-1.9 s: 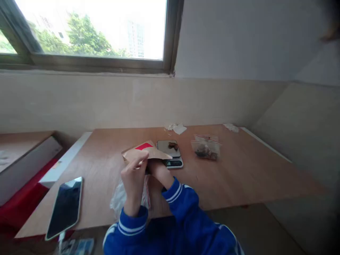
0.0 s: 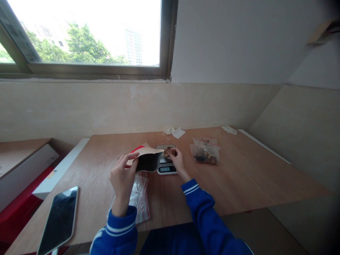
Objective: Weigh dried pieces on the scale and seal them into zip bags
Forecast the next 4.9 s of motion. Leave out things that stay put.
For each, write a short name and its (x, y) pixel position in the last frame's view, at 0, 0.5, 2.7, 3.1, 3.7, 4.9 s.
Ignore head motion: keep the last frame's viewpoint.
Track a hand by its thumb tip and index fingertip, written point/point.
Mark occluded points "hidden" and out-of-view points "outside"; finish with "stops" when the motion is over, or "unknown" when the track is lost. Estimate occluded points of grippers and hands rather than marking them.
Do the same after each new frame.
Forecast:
left hand: (137, 157)/(137, 155) (138, 158)/(138, 156) (137, 159)/(137, 157) (137, 160)/(136, 158) (136, 160)/(136, 157) (134, 172)/(135, 168)
right hand: (167, 150)/(170, 152) (170, 151)/(171, 152) (164, 158)/(165, 154) unknown

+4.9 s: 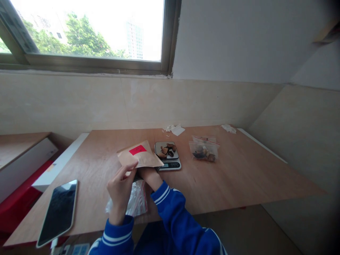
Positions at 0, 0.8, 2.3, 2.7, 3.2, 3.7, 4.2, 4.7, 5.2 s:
brown paper pouch with red label: (139, 156) (140, 155) (139, 154) (138, 154) (138, 154) (139, 151) (132, 145) (131, 143) (130, 140)
left hand: (133, 167)/(134, 163) (136, 166)/(136, 161) (136, 163)/(135, 159) (135, 165)/(134, 160) (133, 163)/(132, 159) (129, 152)/(129, 149) (120, 137)/(119, 135) (109, 141)/(112, 139) (111, 138)/(110, 140)
right hand: (130, 161)/(127, 158) (148, 173)/(141, 168) (149, 175)/(139, 171) (147, 169)/(139, 164) (148, 170)/(137, 172) (161, 161)/(160, 157) (164, 142)/(163, 141) (182, 148)/(179, 147) (188, 158)/(184, 158)

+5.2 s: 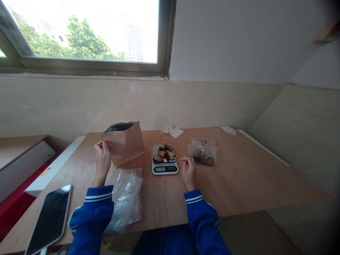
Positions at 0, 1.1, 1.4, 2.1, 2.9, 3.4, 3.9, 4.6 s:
small clear zip bag: hidden (142, 170) (155, 164) (143, 165) (145, 160) (146, 164) stops
bunch of dried brown peel pieces: (164, 154) (164, 154) (164, 154) (163, 154) (162, 151) (162, 154) (161, 153) (157, 155)
left hand: (104, 142)/(105, 144) (147, 175)/(145, 180) (156, 166)/(155, 173) (134, 166)/(138, 175) (142, 165)/(143, 172) (143, 163)/(144, 171) stops
right hand: (185, 161)/(181, 161) (174, 163)/(171, 161) (157, 167)/(157, 168) (166, 158)/(166, 153) (148, 164)/(146, 159) (155, 155)/(157, 147) (158, 156)/(156, 154) (149, 156)/(149, 153)

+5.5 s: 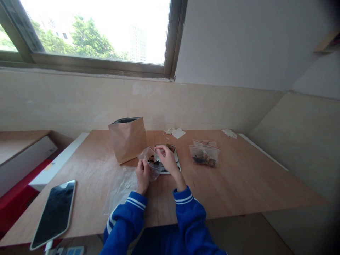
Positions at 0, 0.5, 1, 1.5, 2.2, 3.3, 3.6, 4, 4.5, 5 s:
small clear zip bag: (150, 163) (149, 163) (151, 163) (152, 164) (151, 163) (154, 163) (164, 168) (168, 170) stops
bunch of dried brown peel pieces: (154, 162) (151, 161) (153, 161) (155, 164) (154, 166) (154, 166) (164, 169) (168, 172) stops
left hand: (146, 160)/(147, 168) (142, 160)/(145, 167) (147, 162)/(148, 169) (149, 163)/(148, 170) (147, 161)/(148, 168) (143, 160)/(146, 167) (149, 158)/(150, 157) (156, 162)/(160, 162) (155, 162)/(157, 163) (155, 162)/(157, 163)
right hand: (158, 149)/(156, 149) (167, 174)/(161, 171) (164, 157)/(162, 155) (170, 149)/(168, 143) (155, 150)/(153, 151) (161, 161)/(156, 160) (178, 159)/(172, 160) (185, 164)/(178, 164) (184, 164)/(179, 167) (184, 163)/(182, 163)

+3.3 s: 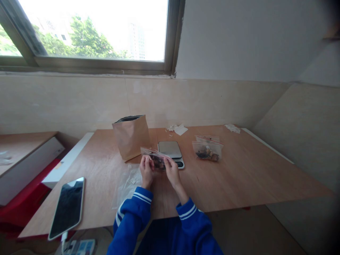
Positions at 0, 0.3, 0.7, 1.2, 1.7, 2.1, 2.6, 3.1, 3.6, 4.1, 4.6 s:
small clear zip bag: (157, 159) (167, 163) (171, 166) stops
bunch of dried brown peel pieces: (158, 162) (167, 165) (171, 167) (171, 167) (172, 169) stops
left hand: (147, 156)/(150, 163) (152, 154)/(154, 153) (160, 158)/(163, 158) (159, 158)/(161, 159) stops
right hand: (164, 157)/(160, 156) (181, 155)/(175, 156) (188, 159)/(181, 159) (187, 160)/(182, 162) (187, 158)/(185, 159) (189, 159)/(185, 158) (189, 159)/(185, 160) (187, 159)/(185, 160) (189, 159)/(186, 160) (183, 159)/(182, 159) (183, 159)/(182, 159)

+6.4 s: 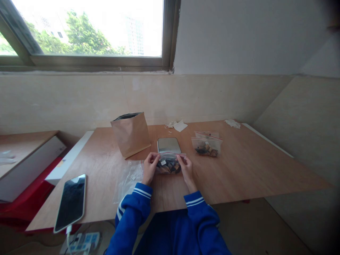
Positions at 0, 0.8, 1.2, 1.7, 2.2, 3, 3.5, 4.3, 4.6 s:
left hand: (160, 156)/(160, 157) (160, 156)/(160, 156) (162, 157)/(163, 157) (162, 158)/(161, 157) (164, 159)/(164, 159) (164, 159)/(164, 160) (166, 160)/(166, 161) (166, 162)/(166, 162) (166, 162)/(165, 164)
right hand: (178, 156)/(176, 157) (176, 157)/(175, 156) (176, 157)/(175, 156) (177, 157)/(176, 157) (174, 157)/(174, 157) (174, 159)/(173, 159) (171, 160)/(171, 161) (164, 164)/(163, 161) (168, 162)/(167, 165)

